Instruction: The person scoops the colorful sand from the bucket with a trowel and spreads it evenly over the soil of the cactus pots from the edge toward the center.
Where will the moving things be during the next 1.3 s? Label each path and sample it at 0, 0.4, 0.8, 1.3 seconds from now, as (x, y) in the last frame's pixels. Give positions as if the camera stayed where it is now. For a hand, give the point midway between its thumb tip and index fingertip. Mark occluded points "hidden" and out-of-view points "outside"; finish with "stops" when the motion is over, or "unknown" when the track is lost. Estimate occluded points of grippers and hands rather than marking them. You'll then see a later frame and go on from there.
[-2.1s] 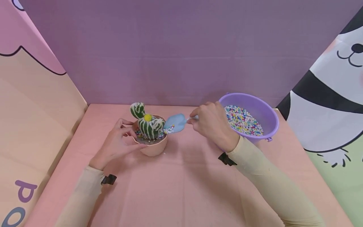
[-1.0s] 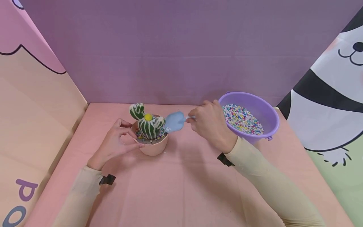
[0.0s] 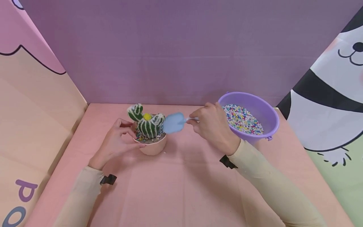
light blue trowel: (179, 122) (180, 121) (181, 121) (188, 118)
left hand: (148, 143) (148, 142) (148, 141) (148, 134)
right hand: (195, 120) (196, 120) (197, 120) (207, 117)

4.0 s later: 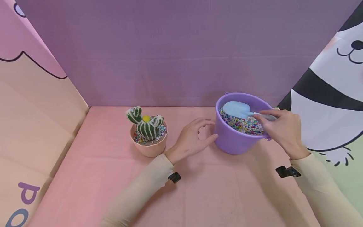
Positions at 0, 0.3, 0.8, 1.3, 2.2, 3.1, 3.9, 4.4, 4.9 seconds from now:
light blue trowel: (243, 111) (251, 114) (262, 116) (261, 116) (249, 122) (247, 121) (252, 114) stops
left hand: (221, 129) (226, 123) (232, 122) (232, 123) (232, 124) (232, 122) (232, 122) (232, 122) (229, 121)
right hand: (260, 114) (269, 116) (279, 116) (275, 114) (261, 121) (259, 121) (268, 116) stops

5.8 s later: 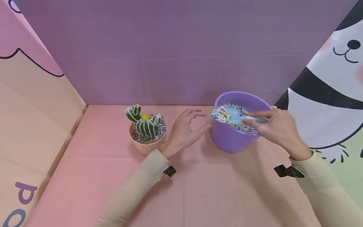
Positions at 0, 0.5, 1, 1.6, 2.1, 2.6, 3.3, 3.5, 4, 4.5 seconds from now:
light blue trowel: (233, 116) (225, 119) (217, 121) (210, 122) (201, 124) (191, 126) (183, 128) (180, 128) (178, 128) (176, 127)
left hand: (214, 120) (206, 123) (199, 127) (190, 131) (183, 136) (167, 137) (143, 135) (137, 131) (142, 130) (143, 132)
right hand: (250, 119) (241, 122) (233, 124) (226, 124) (217, 127) (209, 128) (200, 127) (197, 127) (193, 125) (192, 124)

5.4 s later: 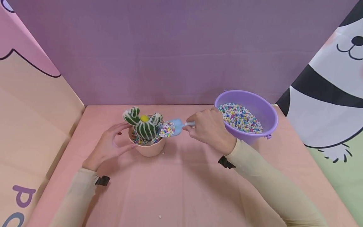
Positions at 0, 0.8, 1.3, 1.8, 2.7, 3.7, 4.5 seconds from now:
light blue trowel: (176, 127) (176, 128) (176, 126) (176, 126) (176, 124) (176, 119) (180, 121)
left hand: (143, 134) (144, 141) (143, 140) (143, 143) stops

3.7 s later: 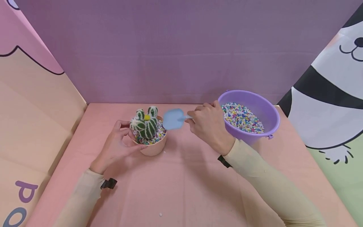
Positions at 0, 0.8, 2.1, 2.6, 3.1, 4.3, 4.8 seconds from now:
light blue trowel: (178, 118) (182, 120) (196, 112) (206, 112) (225, 107) (257, 111) (251, 109)
left hand: (147, 144) (147, 142) (128, 119) (172, 137) (203, 146) (228, 122) (231, 120)
right hand: (195, 118) (198, 120) (214, 114) (223, 114) (241, 111) (272, 112) (263, 111)

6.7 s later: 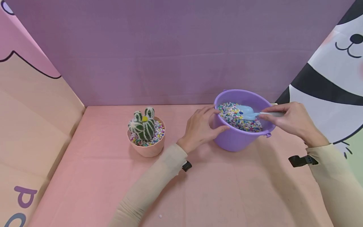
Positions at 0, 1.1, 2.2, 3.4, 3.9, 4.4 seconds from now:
light blue trowel: (247, 113) (247, 114) (232, 116) (206, 120) (197, 122) (189, 124)
left hand: (229, 119) (229, 118) (211, 117) (168, 116) (137, 113) (131, 118)
right hand: (265, 114) (266, 115) (250, 118) (225, 120) (215, 121) (206, 124)

